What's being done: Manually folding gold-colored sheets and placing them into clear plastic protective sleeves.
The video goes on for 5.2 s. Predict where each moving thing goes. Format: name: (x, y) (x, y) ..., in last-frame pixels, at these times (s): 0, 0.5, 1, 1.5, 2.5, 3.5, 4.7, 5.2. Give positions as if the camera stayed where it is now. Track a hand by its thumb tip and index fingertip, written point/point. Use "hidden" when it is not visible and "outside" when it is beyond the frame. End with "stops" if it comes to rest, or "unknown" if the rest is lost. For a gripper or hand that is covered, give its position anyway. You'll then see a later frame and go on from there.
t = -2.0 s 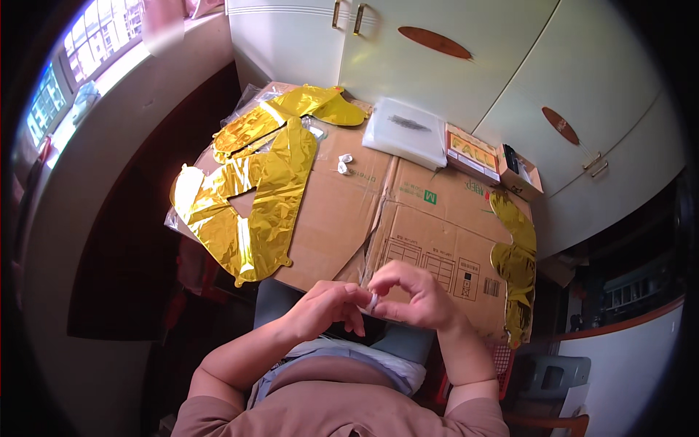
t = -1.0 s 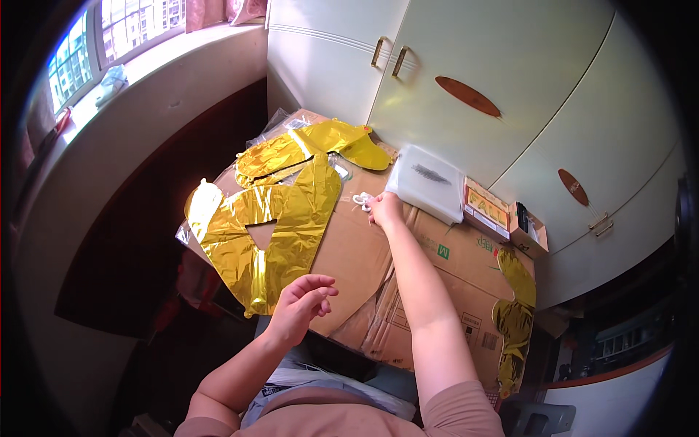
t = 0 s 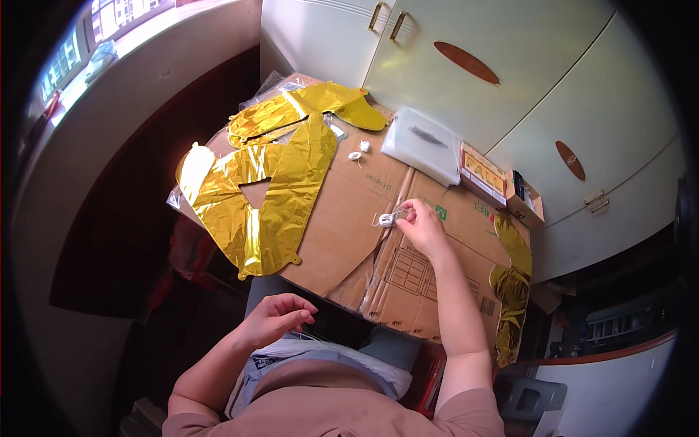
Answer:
white ribbon coil: (386, 220) (386, 222) (389, 227) (382, 225) (375, 163) stops
white ribbon coil: hidden hidden hidden hidden hidden (307, 335) (363, 372) (343, 283)
left hand: (310, 311)/(315, 310) (374, 235)/(373, 213) (393, 231)/(392, 216) (373, 219)/(367, 206) (323, 273)/(326, 260) (293, 322)/(293, 313) (340, 391)/(345, 395) (352, 324)/(368, 326)
right hand: (400, 219)/(407, 213) (397, 226)/(401, 221) (402, 229)/(393, 224) (403, 230)/(401, 224) (388, 176)/(391, 164) (318, 335)/(322, 336) (376, 345)/(377, 339) (373, 363)/(373, 363)

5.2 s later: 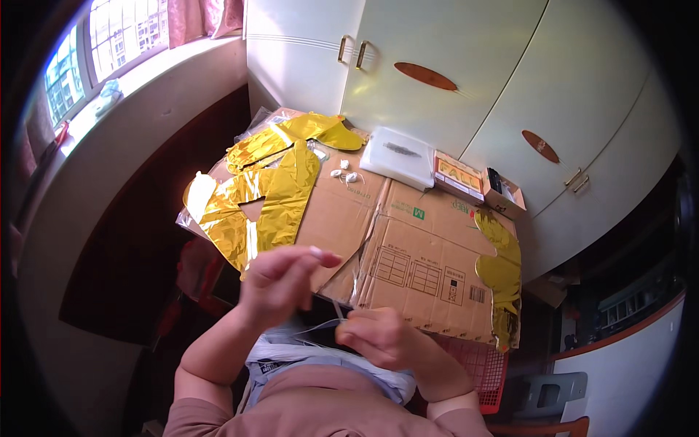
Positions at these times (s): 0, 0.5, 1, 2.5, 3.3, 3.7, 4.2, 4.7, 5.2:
white ribbon coil: (318, 255) (320, 263) (332, 264) (381, 314) (382, 278) (373, 287) (371, 299) (358, 339) (351, 327)
left hand: (326, 285)/(341, 288) (329, 298)/(341, 301) (338, 294)/(351, 290) (365, 306)/(378, 306) (364, 288)/(382, 282) (343, 281)/(379, 281) (354, 300)/(373, 302) (360, 313)/(359, 347) (352, 300)/(357, 328)
right hand: (353, 327)/(353, 328) (356, 312)/(359, 315) (358, 310)/(359, 313) (380, 289)/(382, 297) (383, 286)/(392, 284) (378, 297)/(377, 294) (374, 313)/(381, 306) (364, 354)/(367, 337) (352, 338)/(362, 325)

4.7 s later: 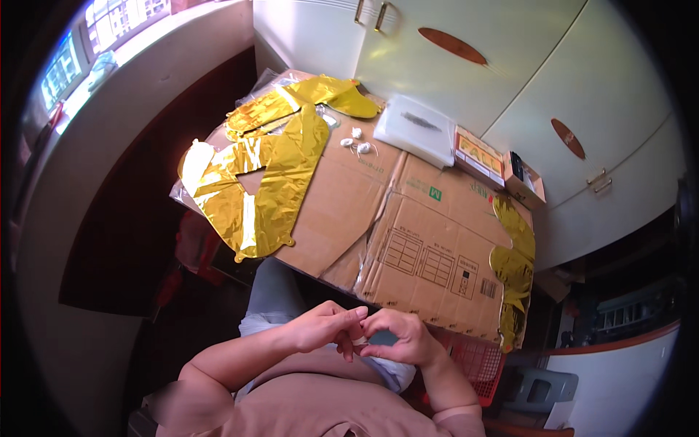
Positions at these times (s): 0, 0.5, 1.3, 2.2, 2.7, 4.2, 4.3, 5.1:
white ribbon coil: (359, 339) (353, 324) (348, 299) (352, 307) (336, 267) (351, 152) stops
white ribbon coil: hidden hidden hidden hidden hidden (306, 324) (303, 324) (335, 317)
left hand: (364, 308)/(360, 343) (356, 292)/(360, 323) (344, 266)/(346, 293) (350, 273)/(355, 307) (318, 233)/(331, 247) (289, 316)/(289, 309) (289, 318)/(289, 310) (330, 323)/(331, 320)
right hand: (364, 353)/(370, 335) (353, 333)/(365, 321) (341, 309)/(354, 303) (357, 317)/(366, 303) (346, 271)/(349, 265) (325, 324)/(328, 324) (317, 325)/(321, 326) (341, 317)/(336, 312)

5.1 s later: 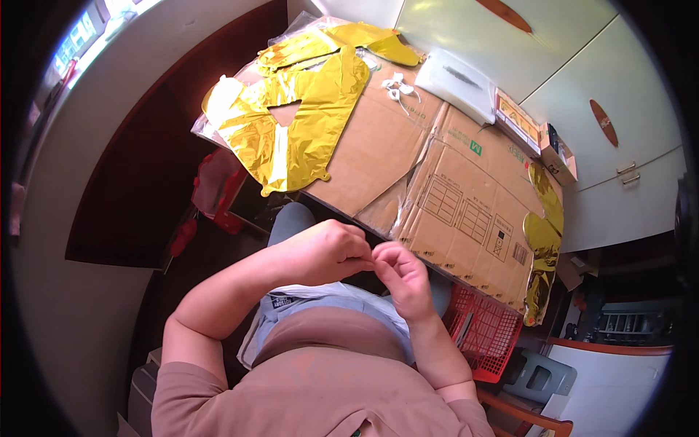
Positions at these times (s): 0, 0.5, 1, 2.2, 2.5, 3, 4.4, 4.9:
white ribbon coil: (372, 260) (390, 262) (430, 253) (419, 242) (394, 183) (392, 201) (422, 193) (425, 212)
left hand: (368, 267)/(369, 263) (353, 260)/(355, 258) (408, 248)/(421, 240) (402, 254)/(419, 258) (391, 210)/(407, 205) (385, 215)/(402, 214) (417, 202)/(431, 198) (411, 229)/(424, 222)
right hand: (379, 261)/(373, 256) (428, 251)/(427, 252) (439, 254)/(439, 255) (419, 261)/(421, 262) (390, 300)/(393, 303) (407, 265)/(415, 266) (427, 235)/(428, 240) (425, 221)/(433, 219)

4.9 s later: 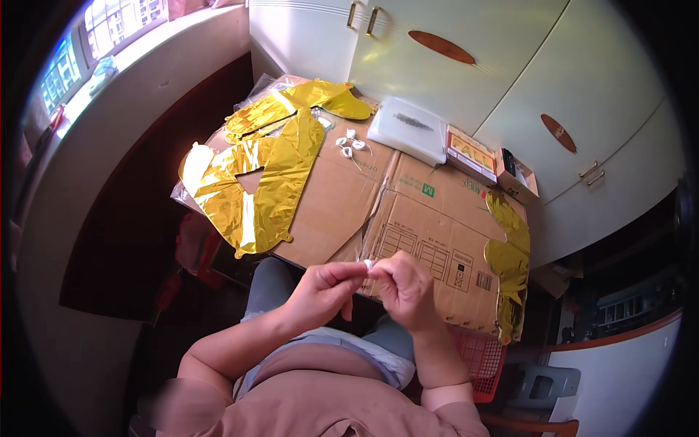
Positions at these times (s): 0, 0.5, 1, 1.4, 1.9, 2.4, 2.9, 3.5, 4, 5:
white ribbon coil: (368, 265) (361, 262) (368, 287) (360, 289) (347, 214) (353, 137) stops
white ribbon coil: hidden hidden hidden hidden hidden hidden hidden (296, 319) (295, 316) (361, 292)
left hand: (361, 280)/(372, 272) (350, 280)/(366, 254) (351, 285)/(371, 290) (354, 278)/(361, 298) (312, 219)/(320, 209) (301, 240)/(305, 231) (289, 308)/(290, 306) (283, 309)/(284, 307) (288, 308)/(287, 304) (354, 272)/(358, 266)
right hand: (370, 272)/(378, 270) (368, 283)/(371, 275) (380, 291)/(374, 275) (365, 300)/(369, 287) (349, 213)/(354, 213) (351, 142)/(353, 146) (351, 337)/(351, 336) (300, 315)/(305, 321) (305, 309)/(305, 313) (356, 306)/(319, 281)

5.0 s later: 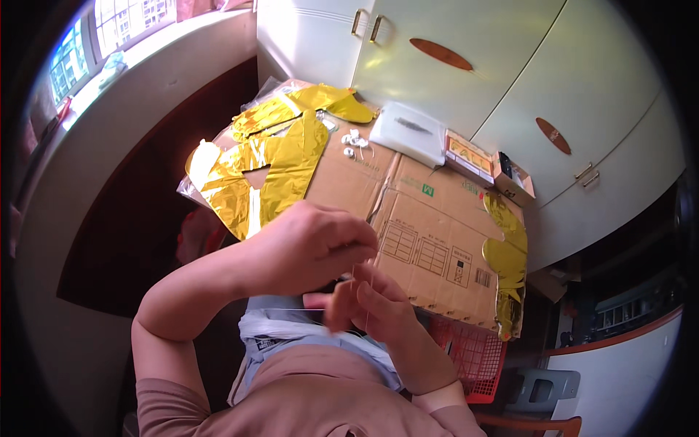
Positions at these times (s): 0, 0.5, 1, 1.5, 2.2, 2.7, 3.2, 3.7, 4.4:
white ribbon coil: (369, 273) (364, 312) (376, 312) (364, 275) (381, 301) (376, 297) (369, 277) (359, 236) (375, 275)
left hand: (363, 251)/(367, 247) (356, 324)/(357, 333) (364, 305)/(377, 315) (356, 275)/(370, 273) (369, 307)/(383, 310) (369, 305)/(377, 303) (356, 267)/(366, 260) (359, 252)/(370, 246) (368, 289)/(375, 287)
right hand: (364, 287)/(327, 265) (372, 285)/(372, 283) (376, 276)/(376, 276) (371, 297)/(371, 302) (385, 276)/(386, 278) (387, 275)/(386, 275) (377, 298)/(378, 299) (363, 293)/(367, 297) (378, 260)/(379, 266)

